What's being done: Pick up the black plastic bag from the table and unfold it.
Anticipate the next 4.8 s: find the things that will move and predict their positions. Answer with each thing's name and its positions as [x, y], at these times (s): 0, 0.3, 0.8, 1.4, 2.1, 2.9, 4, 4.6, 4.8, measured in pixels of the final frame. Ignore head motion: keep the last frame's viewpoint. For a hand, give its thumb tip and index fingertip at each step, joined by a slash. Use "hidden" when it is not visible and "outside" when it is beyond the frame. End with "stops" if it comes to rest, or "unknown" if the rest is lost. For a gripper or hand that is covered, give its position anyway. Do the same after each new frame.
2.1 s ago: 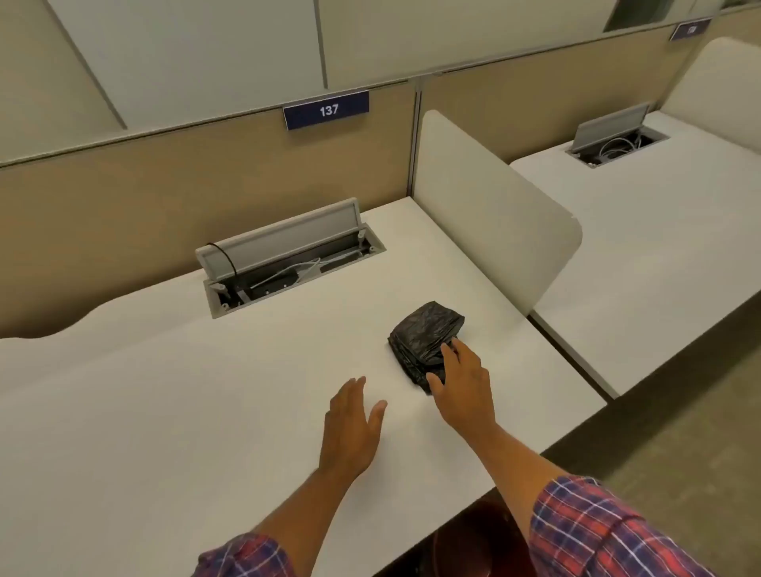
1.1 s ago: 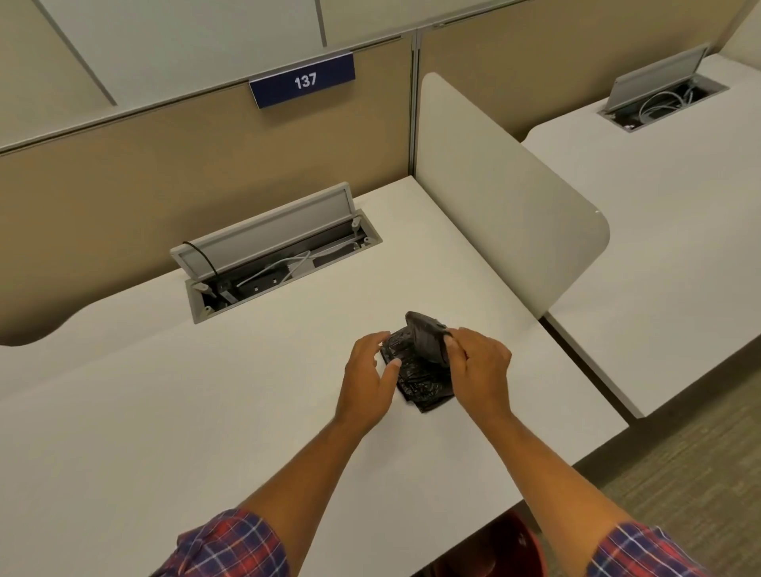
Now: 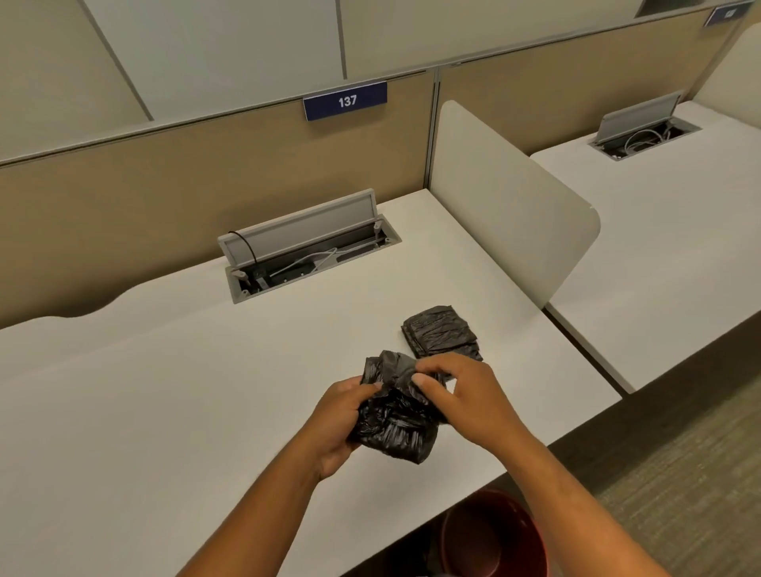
black plastic bag: [398, 407] [367, 479] [361, 557] outside outside outside outside outside outside
left hand: [379, 388]/[394, 392] [355, 442]/[369, 447] [307, 542]/[322, 550] [308, 565]/[330, 571] [425, 566]/outside outside outside outside outside
right hand: [418, 375]/[417, 362] [381, 456]/[380, 432] [461, 454]/[448, 465] outside/[341, 555] [541, 564]/[518, 565] outside outside outside outside

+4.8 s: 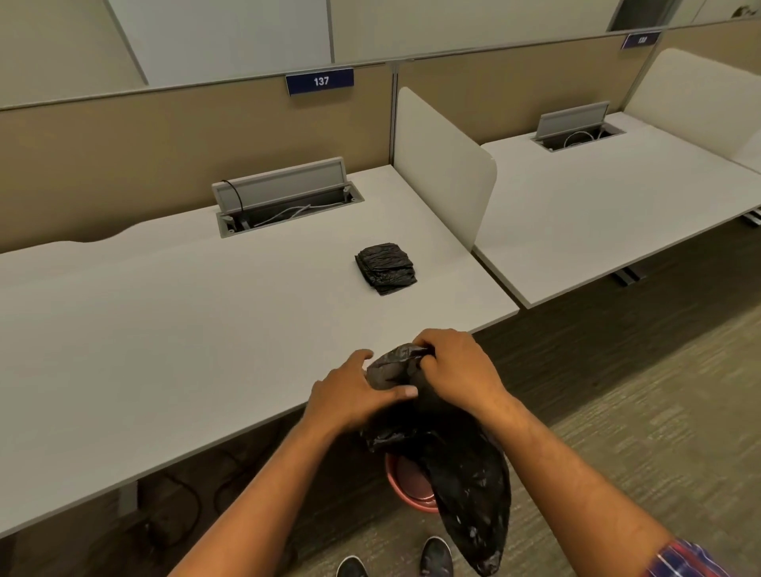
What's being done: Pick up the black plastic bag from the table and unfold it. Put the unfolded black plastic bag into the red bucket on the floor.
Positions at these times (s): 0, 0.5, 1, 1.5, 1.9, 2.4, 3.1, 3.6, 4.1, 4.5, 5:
black plastic bag: [446, 443] [468, 431] [464, 409] [452, 445] [458, 437] [418, 450] [416, 466] [446, 470] [452, 470] [436, 467] [432, 440]
left hand: [418, 393]/[384, 367] [404, 385]/[389, 410] [390, 397]/[387, 393] [413, 352]/[421, 348] [388, 411]/[381, 406] [373, 372]/[385, 369] [361, 400]/[375, 398] [397, 439]/[410, 432] [417, 439]/[420, 436] [406, 439]/[408, 453] [392, 410]/[395, 412]
right hand: [426, 354]/[413, 351] [480, 340]/[469, 343] [515, 333]/[507, 340] [432, 372]/[448, 306] [465, 346]/[442, 337] [464, 366]/[470, 328] [492, 381]/[481, 381] [540, 447]/[525, 433] [510, 434]/[508, 431] [487, 439]/[482, 435] [461, 412]/[460, 415]

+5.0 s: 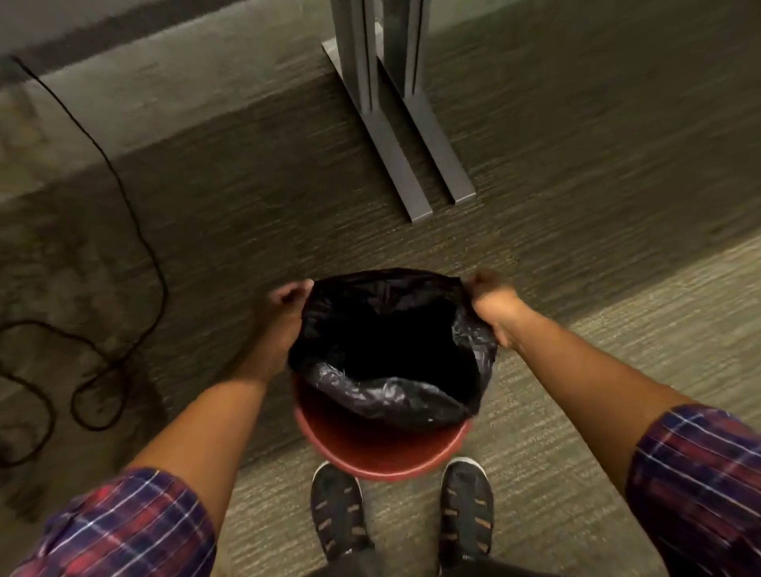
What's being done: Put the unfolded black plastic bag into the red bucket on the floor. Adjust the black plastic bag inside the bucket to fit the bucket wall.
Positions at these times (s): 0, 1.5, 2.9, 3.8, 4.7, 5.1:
black plastic bag: [392, 345] [395, 381] [390, 385] [392, 397] [392, 426] [393, 425]
red bucket: [383, 422] [383, 422] [383, 422] [379, 402] [389, 429] [392, 429]
left hand: [310, 283]/[318, 289] [333, 467]/[319, 458] [309, 437]/[310, 434] [313, 381]/[316, 374] [311, 364]/[320, 377] [312, 400]/[318, 403]
right hand: [462, 288]/[458, 295] [492, 418]/[493, 413] [365, 369]/[361, 363] [352, 304]/[362, 307] [405, 323]/[404, 337] [412, 305]/[419, 320]

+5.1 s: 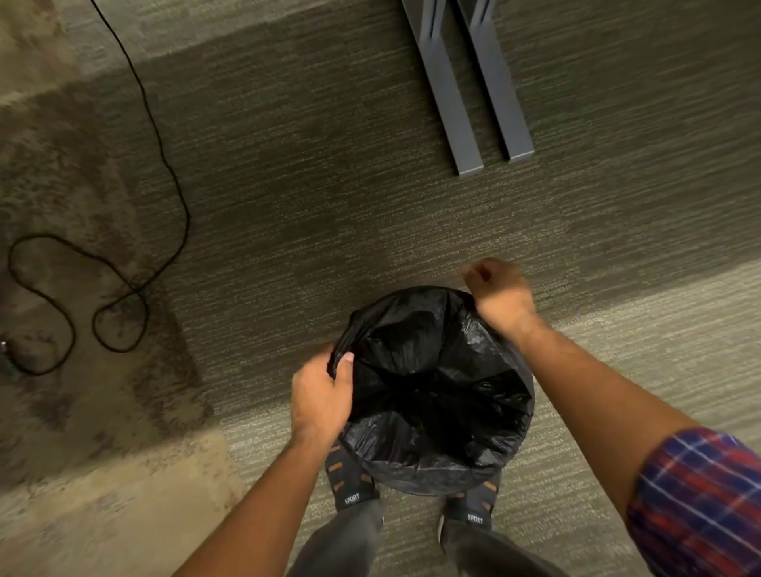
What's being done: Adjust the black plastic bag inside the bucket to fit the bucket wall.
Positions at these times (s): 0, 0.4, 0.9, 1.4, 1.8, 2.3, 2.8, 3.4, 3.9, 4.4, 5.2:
left hand: [346, 352]/[351, 355] [352, 344]/[359, 335] [350, 331]/[348, 322] [365, 334]/[346, 315] [421, 412]/[408, 398] [414, 416]/[405, 408] [409, 357]/[396, 344] [402, 366]/[397, 367] [421, 404]/[406, 391] [409, 291]/[407, 300] [415, 275]/[399, 313]
right hand: [463, 265]/[467, 283] [467, 297]/[461, 318] [474, 296]/[462, 318] [498, 273]/[501, 282] [422, 362]/[411, 359] [428, 373]/[427, 362] [408, 420]/[414, 379] [422, 401]/[419, 390] [422, 340]/[425, 331] [464, 285]/[468, 296] [450, 290]/[451, 301]

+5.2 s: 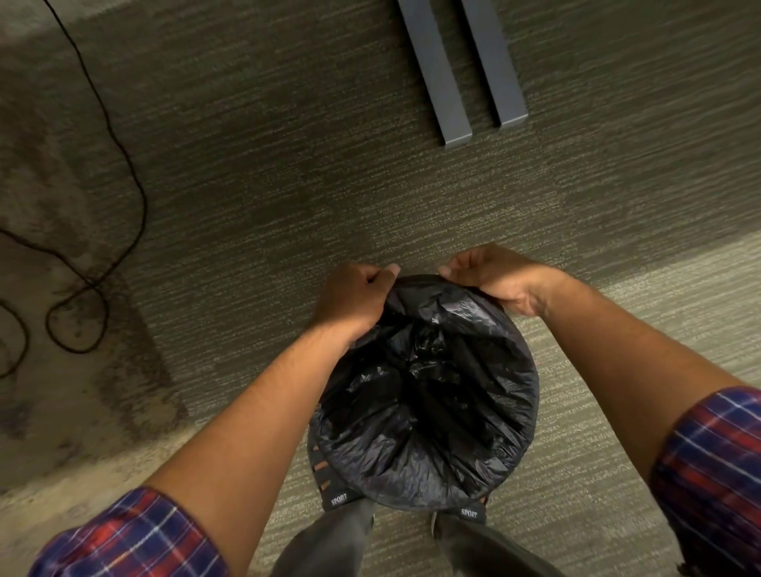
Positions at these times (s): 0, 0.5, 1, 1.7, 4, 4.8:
black plastic bag: [426, 390] [422, 391] [425, 389] [425, 383] [380, 241] [388, 273]
red bucket: [426, 393] [426, 393] [426, 393] [427, 390] [381, 244] [388, 276]
left hand: [395, 259]/[379, 303] [396, 274]/[399, 296] [346, 269]/[345, 262] [325, 402]/[326, 396] [292, 286]/[294, 279] [309, 317]/[301, 320]
right hand: [435, 275]/[438, 287] [441, 298]/[440, 307] [507, 251]/[499, 285] [362, 406]/[374, 385] [492, 243]/[483, 240] [491, 266]/[488, 266]

